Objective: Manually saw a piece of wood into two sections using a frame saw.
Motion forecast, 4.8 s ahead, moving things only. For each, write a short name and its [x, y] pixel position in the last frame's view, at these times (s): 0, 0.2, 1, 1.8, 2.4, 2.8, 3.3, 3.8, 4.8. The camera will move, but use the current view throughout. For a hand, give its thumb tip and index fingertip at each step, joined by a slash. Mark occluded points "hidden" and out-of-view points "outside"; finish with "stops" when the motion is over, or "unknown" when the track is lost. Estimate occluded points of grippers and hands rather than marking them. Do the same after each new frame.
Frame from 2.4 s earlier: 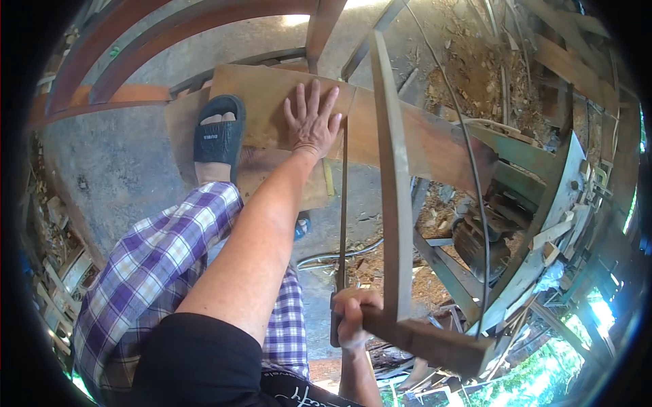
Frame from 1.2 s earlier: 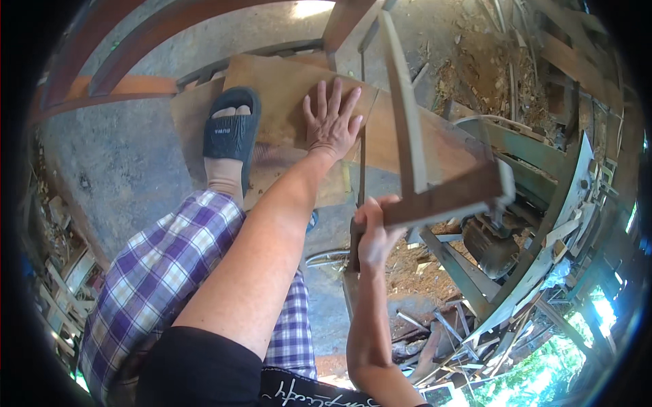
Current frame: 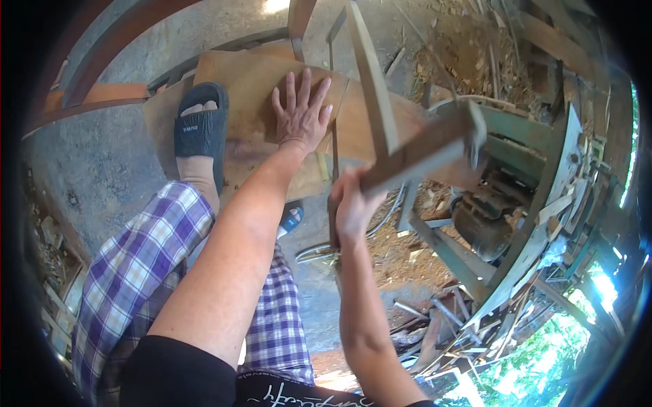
wooden frame saw: [377, 102] [376, 96] [381, 86] [392, 150] [384, 171] [377, 128] [381, 106] [378, 163] [374, 120]
right hand: [346, 174]/[349, 187] [342, 164]/[341, 176] [354, 167]/[355, 179] [350, 266]/[355, 269] [335, 264]/[338, 269] [326, 215]/[331, 223] [343, 174]/[341, 190] [333, 265]/[340, 272] [334, 191]/[339, 197]

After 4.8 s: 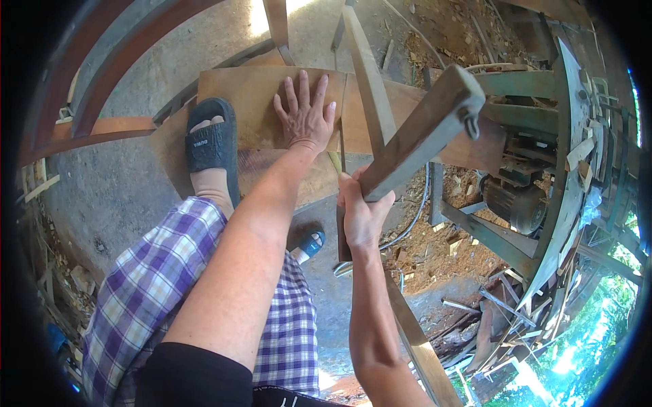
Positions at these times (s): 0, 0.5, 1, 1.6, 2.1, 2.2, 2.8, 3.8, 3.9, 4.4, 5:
wooden frame saw: [374, 97] [376, 84] [401, 89] [516, 126] [540, 251] [527, 274] [427, 308] [401, 315] [401, 314] [400, 324] [383, 305]
wide wooden plank: [348, 114] [352, 120] [355, 124] [353, 123] [357, 121] [357, 121] [356, 116] [380, 165] [393, 147] hidden [479, 223]
left hand: [332, 104]/[326, 76] [335, 117]/[330, 87] [331, 119]/[330, 91] [332, 115]/[330, 88] [367, 203]/[375, 182] [369, 160]/[373, 131] [365, 142]/[371, 145] [412, 208]/[406, 196] [419, 216]/[410, 201] unknown
right hand: [351, 179]/[357, 183] [363, 171]/[371, 179] [389, 208]/[399, 216] [484, 271]/[487, 270] [469, 392]/[469, 389] [459, 397]/[459, 396] [403, 375]/[403, 377] [383, 358]/[382, 365] [384, 357]/[383, 363] [391, 351]/[389, 353] [373, 341]/[374, 345]

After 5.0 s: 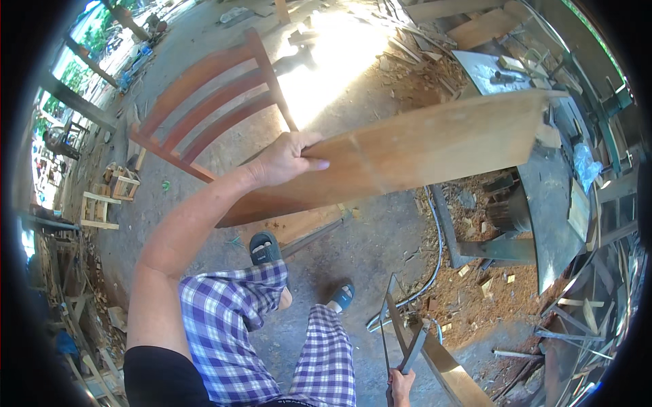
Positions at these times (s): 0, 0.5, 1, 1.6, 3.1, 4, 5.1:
wooden frame saw: [399, 331] [389, 330] [386, 321] [443, 282] [363, 143] [355, 143] [359, 154]
wide wooden plank: [362, 163] [322, 191] [321, 193] [315, 190] [324, 182] [326, 184] [326, 188]
left hand: [325, 163]/[326, 150] [313, 186]/[316, 176] [320, 222]/[317, 190] [282, 196]/[277, 191] [327, 164]/[322, 155] [331, 154]/[324, 165] [331, 156]/[322, 163]
right hand: [393, 369]/[394, 372] [381, 371]/[383, 374] [381, 364]/[384, 366] [424, 369]/[432, 367] [364, 209]/[370, 209] [357, 198]/[367, 206] [357, 215]/[369, 220]

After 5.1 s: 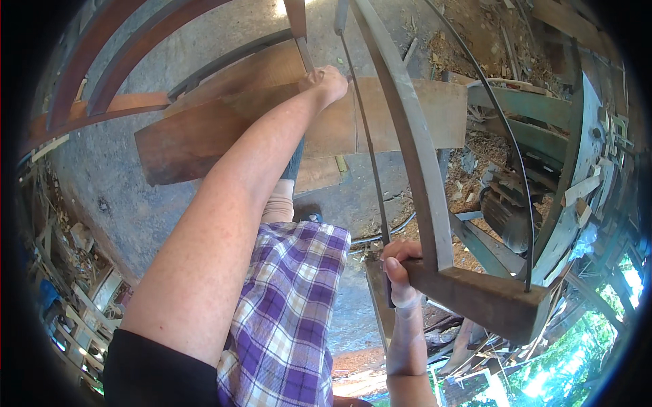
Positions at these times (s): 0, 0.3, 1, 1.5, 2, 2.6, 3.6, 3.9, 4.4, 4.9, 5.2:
wooden frame saw: [416, 142] [417, 148] [398, 162] [403, 157] [402, 157] [410, 164] [405, 161] [402, 147] [400, 139] [405, 167] [402, 166]
left hand: [348, 79]/[330, 81] [348, 79]/[331, 81] [349, 79]/[329, 67] [358, 79]/[334, 68] [345, 71]/[332, 71] [340, 68]/[330, 72] [343, 73]/[330, 70] [348, 75]/[331, 72] [351, 78]/[334, 76] stops
right hand: [385, 261]/[396, 266] [389, 263]/[395, 267] [366, 238]/[362, 240] [366, 239]/[363, 239] [363, 235]/[365, 233] [371, 251]/[371, 248] [365, 227]/[366, 222] [364, 205]/[364, 206] [362, 195]/[362, 198] [365, 260]/[371, 254] [362, 259]/[369, 257]

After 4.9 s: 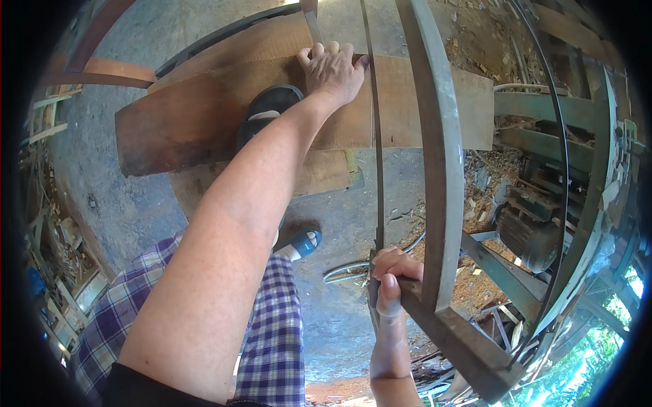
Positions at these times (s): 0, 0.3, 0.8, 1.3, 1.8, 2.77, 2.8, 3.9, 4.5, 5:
wooden frame saw: [441, 153] [437, 152] [462, 154] [460, 149] [461, 131] [473, 139] [476, 142] [469, 128] [489, 105] [466, 112]
right hand: [388, 279]/[393, 271] [382, 278]/[389, 275] [407, 281]/[409, 276] [404, 289]/[411, 284] [409, 255]/[417, 251] [419, 255]/[424, 253] [422, 253]/[425, 252] [414, 244]/[420, 240] [436, 227]/[445, 227] [418, 216]/[426, 222]

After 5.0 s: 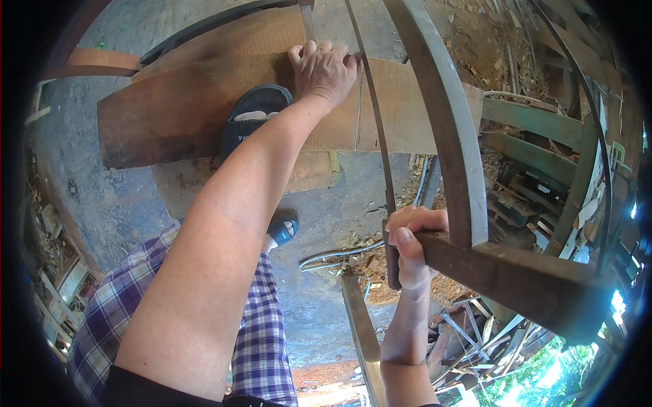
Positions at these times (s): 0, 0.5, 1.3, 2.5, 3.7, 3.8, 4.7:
wooden frame saw: [455, 132] [458, 148] [474, 153] [488, 134] [491, 88] [495, 97] [465, 105]
left hand: [357, 54]/[340, 57] [356, 53]/[340, 55] [353, 53]/[341, 58] [350, 53]/[338, 57] [352, 98]/[341, 61] [353, 97]/[343, 62] [349, 61]/[334, 63]
right hand: [398, 229]/[405, 233] [395, 243]/[407, 242] [409, 257]/[421, 252] [406, 254]/[428, 241] [478, 221]/[477, 233] [480, 255]/[481, 257] [440, 224]/[441, 228]

